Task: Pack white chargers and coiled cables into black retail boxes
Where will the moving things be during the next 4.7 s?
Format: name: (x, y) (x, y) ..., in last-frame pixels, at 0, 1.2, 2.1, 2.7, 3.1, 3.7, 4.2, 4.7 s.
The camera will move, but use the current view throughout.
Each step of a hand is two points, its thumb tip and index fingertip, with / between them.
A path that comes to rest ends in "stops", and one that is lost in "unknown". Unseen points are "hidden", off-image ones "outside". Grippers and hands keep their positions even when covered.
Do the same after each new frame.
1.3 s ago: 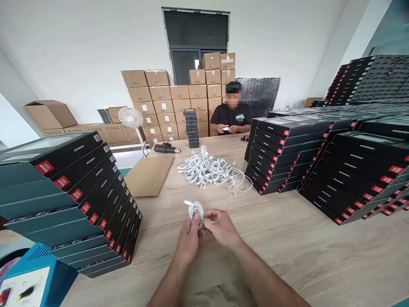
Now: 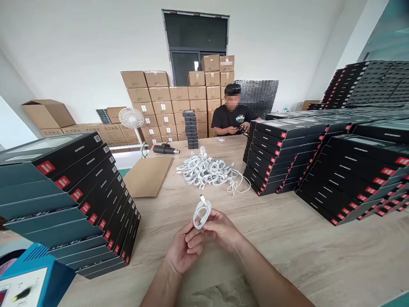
coiled white cable: (202, 214) (197, 222) (324, 183) (380, 193) (272, 267) (284, 254) stops
black retail box: (372, 148) (372, 148) (372, 148) (374, 157) (203, 269) (196, 266) (205, 274) (202, 269)
left hand: (197, 219)/(196, 225) (210, 230)/(206, 214) (212, 231)/(210, 215) (223, 220)/(226, 218) (206, 247)/(209, 228) (220, 272)/(217, 231) (214, 283)/(226, 239) (206, 284)/(220, 233)
right hand: (202, 226)/(200, 220) (203, 223)/(200, 230) (309, 175)/(306, 177) (364, 184)/(365, 187) (249, 236)/(246, 246) (223, 259)/(216, 238) (229, 275)/(214, 255) (224, 255)/(214, 237)

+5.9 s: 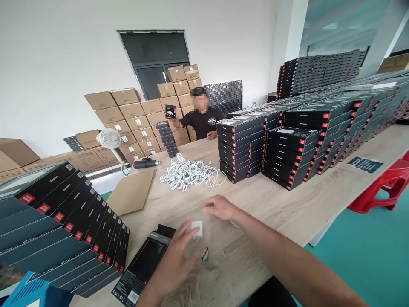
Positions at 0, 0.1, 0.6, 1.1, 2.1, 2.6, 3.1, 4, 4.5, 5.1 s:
coiled white cable: (235, 223) (235, 223) (215, 226) (207, 243) (207, 247) (206, 243) (189, 237) (192, 242) (197, 245) (201, 250)
left hand: (193, 250)/(197, 226) (200, 262)/(204, 237) (206, 232)/(207, 234) (206, 229)/(213, 238) (212, 246)/(208, 253) (214, 241)/(215, 241) (194, 237)/(192, 234) (197, 240)/(199, 235) (198, 240)/(199, 235) (204, 240)/(207, 239)

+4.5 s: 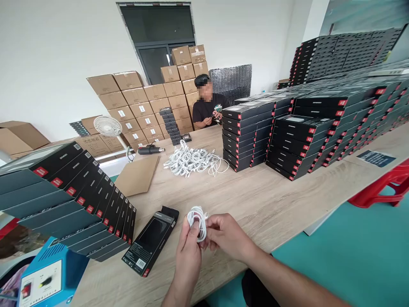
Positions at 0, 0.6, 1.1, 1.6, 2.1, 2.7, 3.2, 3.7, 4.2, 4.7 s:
coiled white cable: (197, 224) (201, 228) (212, 211) (210, 226) (216, 237) (219, 239) (217, 241) (216, 243) (209, 212) (201, 202)
clear tray with white charger: (198, 216) (198, 216) (198, 216) (200, 221) (203, 225) (204, 226) (202, 230) (200, 234) (194, 202) (183, 192)
left hand: (197, 220)/(199, 217) (204, 221)/(207, 220) (180, 220)/(178, 217) (209, 242)/(200, 221) (207, 237)/(211, 233) (213, 243)/(215, 239) (214, 250)/(212, 247) (209, 254)/(210, 256) (199, 203)/(193, 194) (193, 195)/(192, 188)
right hand: (201, 232)/(204, 235) (206, 206)/(203, 224) (211, 201)/(209, 202) (212, 216)/(208, 216) (221, 252)/(212, 228) (223, 246)/(219, 234) (226, 241)/(223, 242) (224, 233)/(222, 225) (215, 200)/(214, 193) (206, 188)/(208, 190)

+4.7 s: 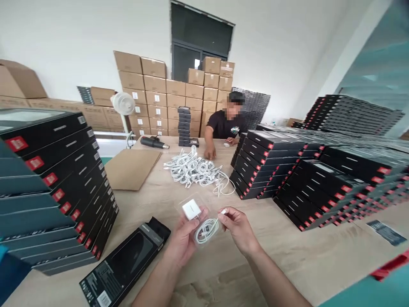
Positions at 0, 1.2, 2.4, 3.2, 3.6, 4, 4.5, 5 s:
coiled white cable: (206, 230) (205, 220) (206, 227) (214, 236) (229, 219) (215, 228) (201, 226) (198, 227)
clear tray with white charger: (197, 218) (196, 209) (198, 215) (206, 228) (208, 231) (211, 234) stops
left hand: (200, 220)/(198, 207) (203, 226)/(194, 205) (203, 238)/(205, 216) (207, 233)/(211, 222) unknown
right hand: (217, 216)/(217, 217) (209, 214)/(210, 205) (217, 218)/(215, 221) (221, 217)/(219, 227) (234, 206)/(235, 213) (221, 214)/(221, 218) (216, 224)/(217, 226) (211, 239)/(214, 238)

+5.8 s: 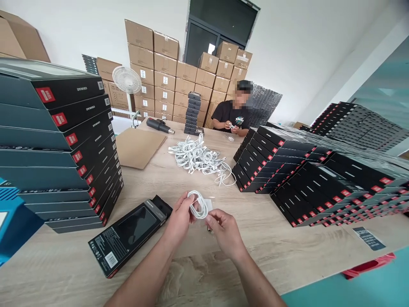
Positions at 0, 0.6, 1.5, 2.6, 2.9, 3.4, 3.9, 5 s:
coiled white cable: (198, 205) (201, 207) (209, 216) (206, 214) (208, 216) (207, 209) (201, 204) (202, 204)
left hand: (198, 194)/(194, 204) (204, 200)/(200, 206) (209, 203)/(215, 215) (210, 214)/(214, 214) (212, 207)/(216, 216) (213, 205)/(209, 208) (207, 198)/(197, 196) (202, 195)/(202, 205)
right hand: (205, 215)/(205, 224) (205, 217)/(207, 224) (220, 196)/(219, 202) (219, 200)/(214, 201) (216, 200)/(214, 201) (209, 210)/(207, 198) (217, 201)/(218, 203) (204, 209)/(208, 212)

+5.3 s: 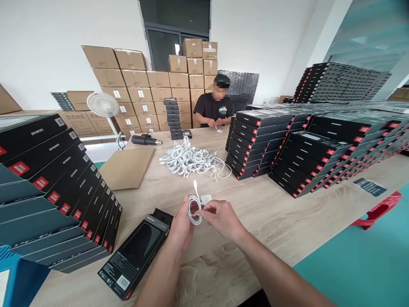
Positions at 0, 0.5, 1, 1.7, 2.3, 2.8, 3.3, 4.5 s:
coiled white cable: (195, 209) (194, 212) (197, 216) (203, 221) (205, 221) (207, 209) (203, 209) (211, 209)
left hand: (190, 195)/(200, 199) (190, 197)/(196, 206) (195, 201)/(199, 207) (205, 207)/(204, 212) (204, 206)/(206, 210) (210, 208)/(212, 209) (208, 208)/(206, 209) (209, 215)/(213, 213)
right hand: (199, 212)/(202, 215) (197, 215)/(200, 213) (200, 223)/(200, 221) (207, 210)/(208, 214) (207, 204)/(207, 219) (207, 203)/(209, 203) (208, 204)/(212, 204) (210, 200)/(210, 207)

